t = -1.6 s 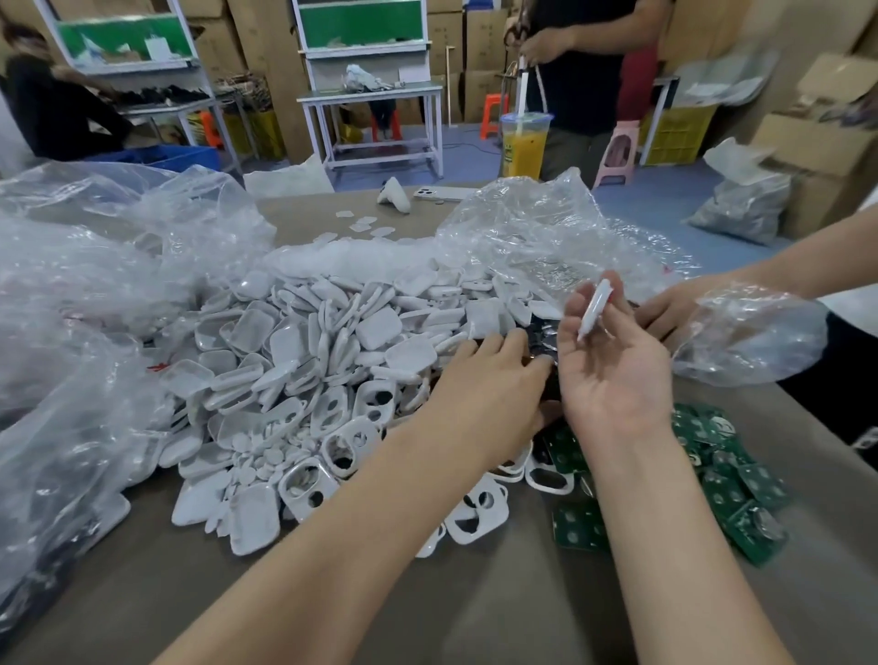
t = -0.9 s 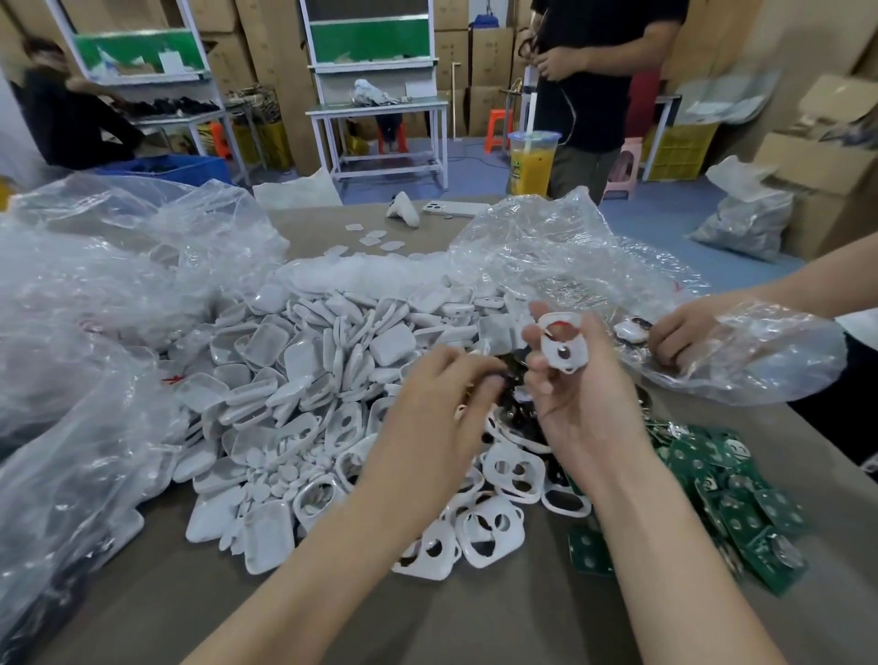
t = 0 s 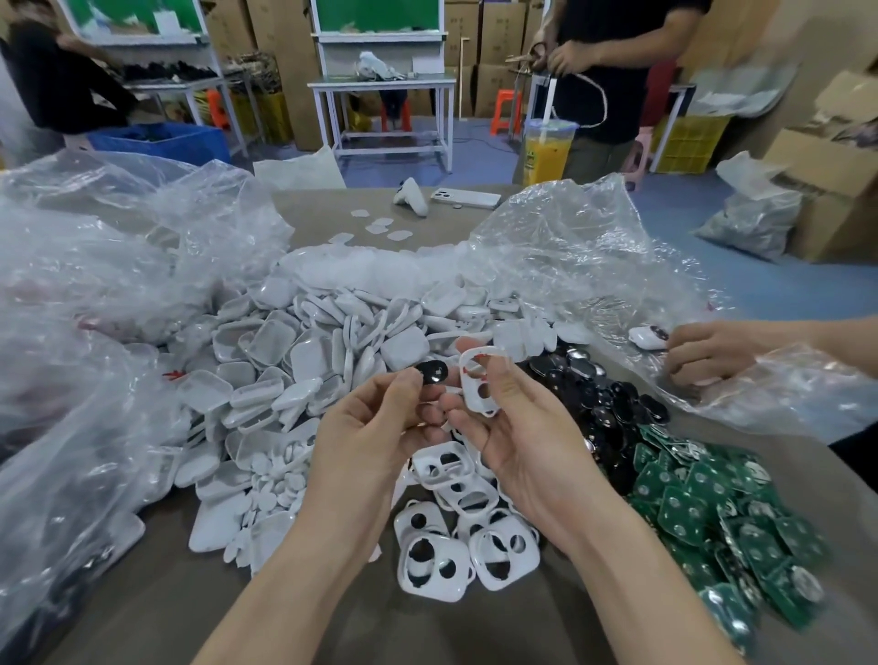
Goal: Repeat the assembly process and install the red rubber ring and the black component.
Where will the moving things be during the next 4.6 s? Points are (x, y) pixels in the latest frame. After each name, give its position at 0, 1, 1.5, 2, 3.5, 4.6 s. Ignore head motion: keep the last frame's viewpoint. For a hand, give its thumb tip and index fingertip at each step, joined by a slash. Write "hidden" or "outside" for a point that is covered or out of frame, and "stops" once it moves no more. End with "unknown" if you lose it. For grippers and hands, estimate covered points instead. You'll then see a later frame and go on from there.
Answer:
white plastic shell with red ring: (481, 380) (460, 381) (435, 392) (431, 399) (465, 380) (491, 376)
black oval component: (431, 372) (440, 387) (439, 381) (434, 386) (459, 369) (491, 362)
left hand: (420, 371)/(443, 381) (429, 381)/(432, 374) (426, 374)/(411, 360) (423, 382)/(428, 349) (442, 382)/(470, 395) (316, 486)/(325, 456)
right hand: (489, 358)/(453, 353) (451, 387)/(446, 356) (436, 398)/(425, 355) (436, 395)/(425, 354) (461, 391)/(481, 401) (488, 364)/(508, 355)

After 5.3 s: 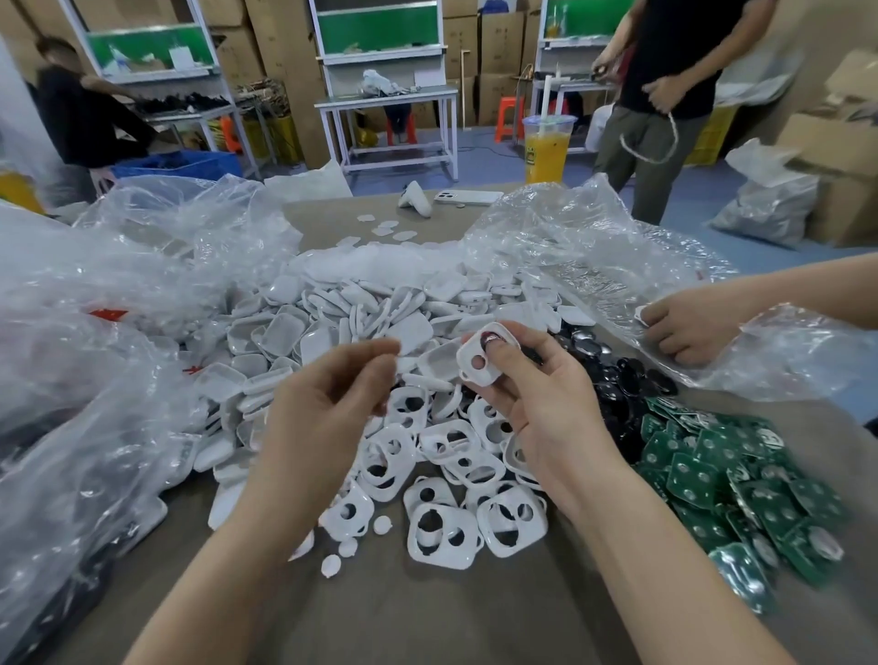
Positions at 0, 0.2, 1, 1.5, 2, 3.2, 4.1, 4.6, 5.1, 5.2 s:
white plastic shell with red ring: (486, 354) (491, 352) (474, 356) (458, 366) (445, 371) (493, 356) (501, 352) (543, 333) (643, 319) (641, 319)
black oval component: (494, 341) (504, 345) (487, 350) (460, 355) (451, 360) (494, 345) (504, 343) (546, 324) (649, 309) (644, 311)
left hand: (387, 362)/(400, 352) (437, 358)/(456, 346) (432, 365)/(447, 354) (445, 368)/(453, 361) (435, 369)/(431, 352) (347, 360)/(355, 342) (354, 554)/(331, 479) (355, 507)/(325, 432) (549, 370)/(542, 347) (550, 373)/(541, 355)
right hand: (489, 343)/(492, 328) (496, 342)/(506, 334) (480, 345)/(495, 336) (454, 357)/(467, 349) (446, 360)/(454, 354) (481, 356)/(487, 327) (491, 353)/(497, 322) (531, 335)/(543, 307) (631, 314)/(662, 300) (630, 316)/(659, 300)

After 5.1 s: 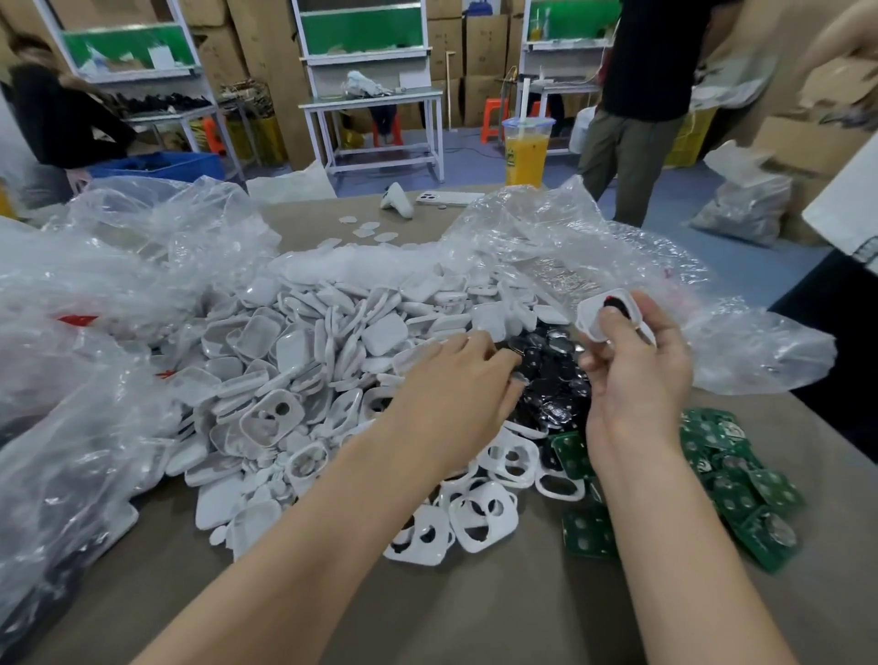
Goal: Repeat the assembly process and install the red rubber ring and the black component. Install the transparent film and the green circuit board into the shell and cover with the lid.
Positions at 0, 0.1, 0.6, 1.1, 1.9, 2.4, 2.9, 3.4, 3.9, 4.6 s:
white plastic shell with red ring: (610, 317) (609, 317) (614, 315) (488, 374) (441, 527) (445, 551) stops
black oval component: (616, 307) (611, 309) (620, 307) (489, 364) (430, 521) (432, 556) stops
translucent film: hidden hidden hidden hidden hidden hidden hidden (410, 362) (450, 413) (435, 396)
left hand: (521, 368)/(516, 345) (522, 371)/(515, 353) (583, 468)/(563, 431) (441, 467)/(441, 452) (387, 262)/(377, 246) (354, 235)/(356, 225) (355, 230)/(356, 227) (413, 363)/(425, 338) (430, 392)/(436, 400) (418, 398)/(422, 401)
right hand: (599, 312)/(628, 297) (598, 313)/(626, 298) (602, 312)/(630, 297) (479, 373)/(479, 346) (426, 511)/(400, 482) (420, 494)/(400, 495) (444, 438)/(419, 436) (465, 390)/(450, 362) (457, 392)/(447, 385) (456, 406)/(441, 401)

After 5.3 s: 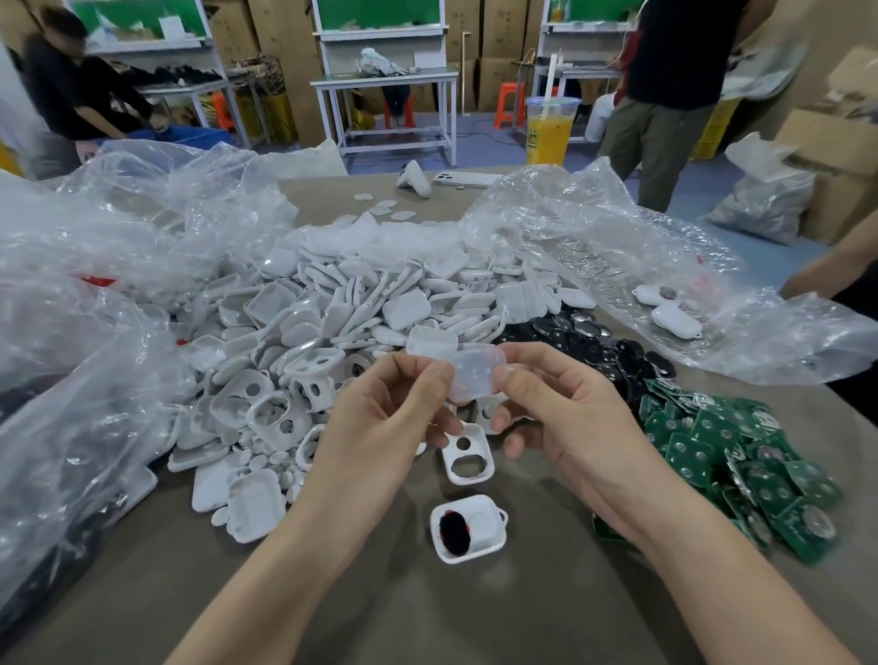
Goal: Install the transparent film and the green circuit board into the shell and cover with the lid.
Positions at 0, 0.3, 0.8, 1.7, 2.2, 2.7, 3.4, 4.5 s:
translucent film: (473, 373) (479, 383) (468, 386) (469, 384) (444, 486) (463, 501) (447, 499) (476, 527)
left hand: (445, 365)/(454, 389) (453, 373)/(455, 384) (458, 385)/(461, 386) (449, 375)/(447, 388) (429, 487)/(426, 500) (425, 518)/(430, 531) (424, 500)/(426, 507) (455, 603)/(470, 547)
right hand: (496, 376)/(481, 363) (487, 386)/(472, 371) (478, 389)/(469, 387) (482, 383)/(484, 379) (501, 465)/(489, 461) (501, 474)/(479, 447) (500, 483)/(477, 467) (483, 552)/(460, 485)

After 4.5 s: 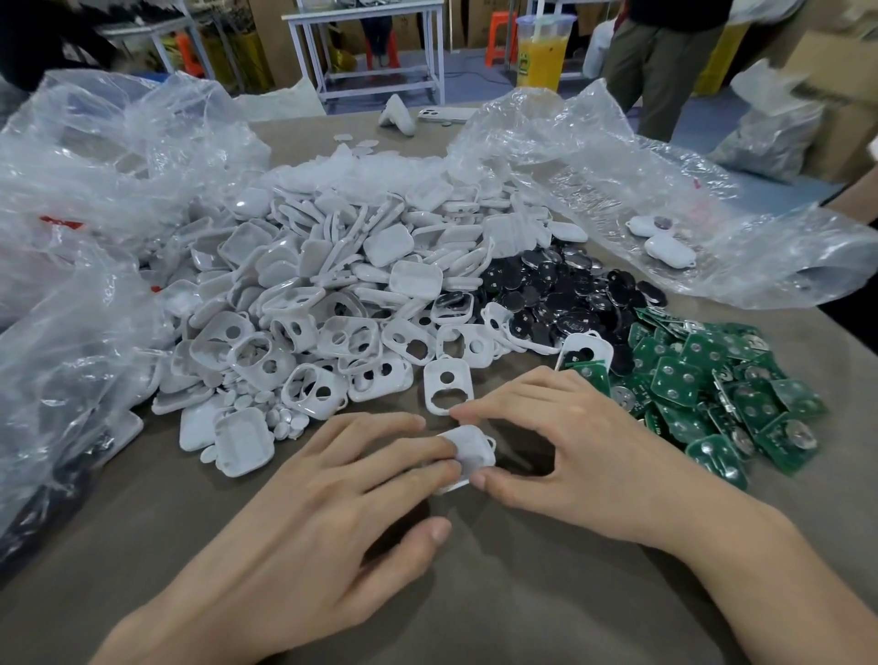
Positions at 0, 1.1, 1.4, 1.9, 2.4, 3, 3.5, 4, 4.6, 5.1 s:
left hand: (443, 519)/(459, 469) (421, 513)/(439, 464) (400, 491)/(422, 460) (417, 481)/(428, 461) (446, 494)/(434, 483) (441, 489)/(432, 481) (443, 486)/(448, 461) (441, 483)/(440, 457) (383, 422)/(385, 402) (380, 419)/(388, 404)
right hand: (471, 472)/(448, 412) (469, 476)/(455, 456) (469, 476)/(446, 449) (468, 475)/(448, 460) (468, 477)/(484, 464) (467, 487)/(482, 466) (465, 484)/(456, 453) (462, 481)/(449, 439) (561, 353)/(556, 326) (558, 386)/(581, 350)

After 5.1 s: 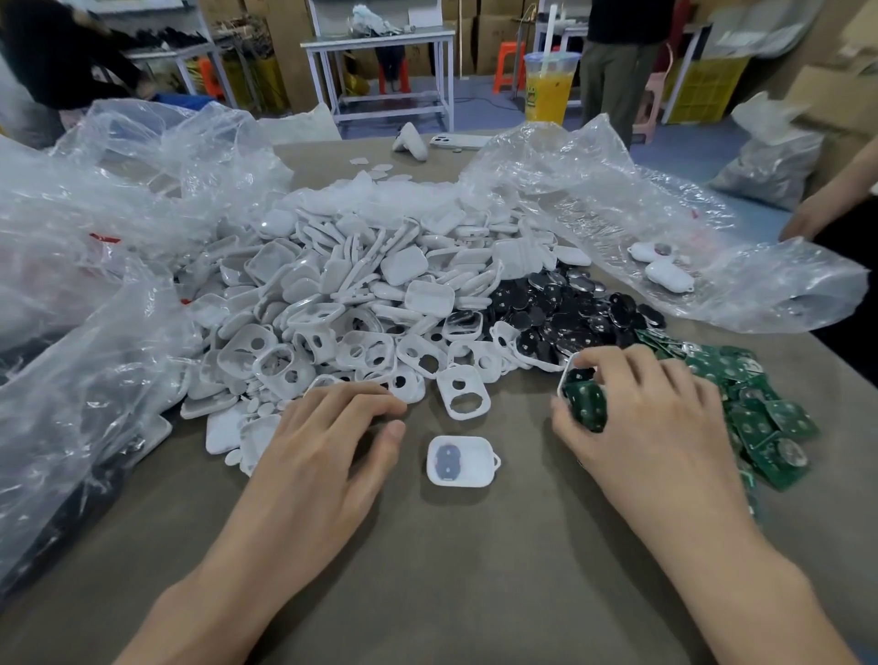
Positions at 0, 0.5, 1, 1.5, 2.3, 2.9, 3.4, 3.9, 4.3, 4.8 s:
green circuit board: (586, 403) (472, 357) (449, 352) (449, 355) (454, 363) (448, 377) (451, 366) (461, 370) (458, 377) (470, 362)
left hand: (396, 427)/(402, 415) (441, 362)/(446, 341) (440, 356)/(445, 326) (432, 363)/(434, 355) (445, 366)/(442, 363) (433, 375)/(439, 379) (440, 360)/(437, 368) (435, 364)/(444, 373) (431, 372)/(439, 386) (443, 373)/(454, 375)
right hand: (562, 402)/(584, 369) (467, 343)/(477, 305) (474, 344)/(457, 322) (464, 372)/(474, 361) (470, 364)/(450, 347) (464, 375)/(445, 366) (455, 364)/(447, 357) (438, 388)/(451, 369) (433, 394)/(449, 381) (450, 374)/(458, 354)

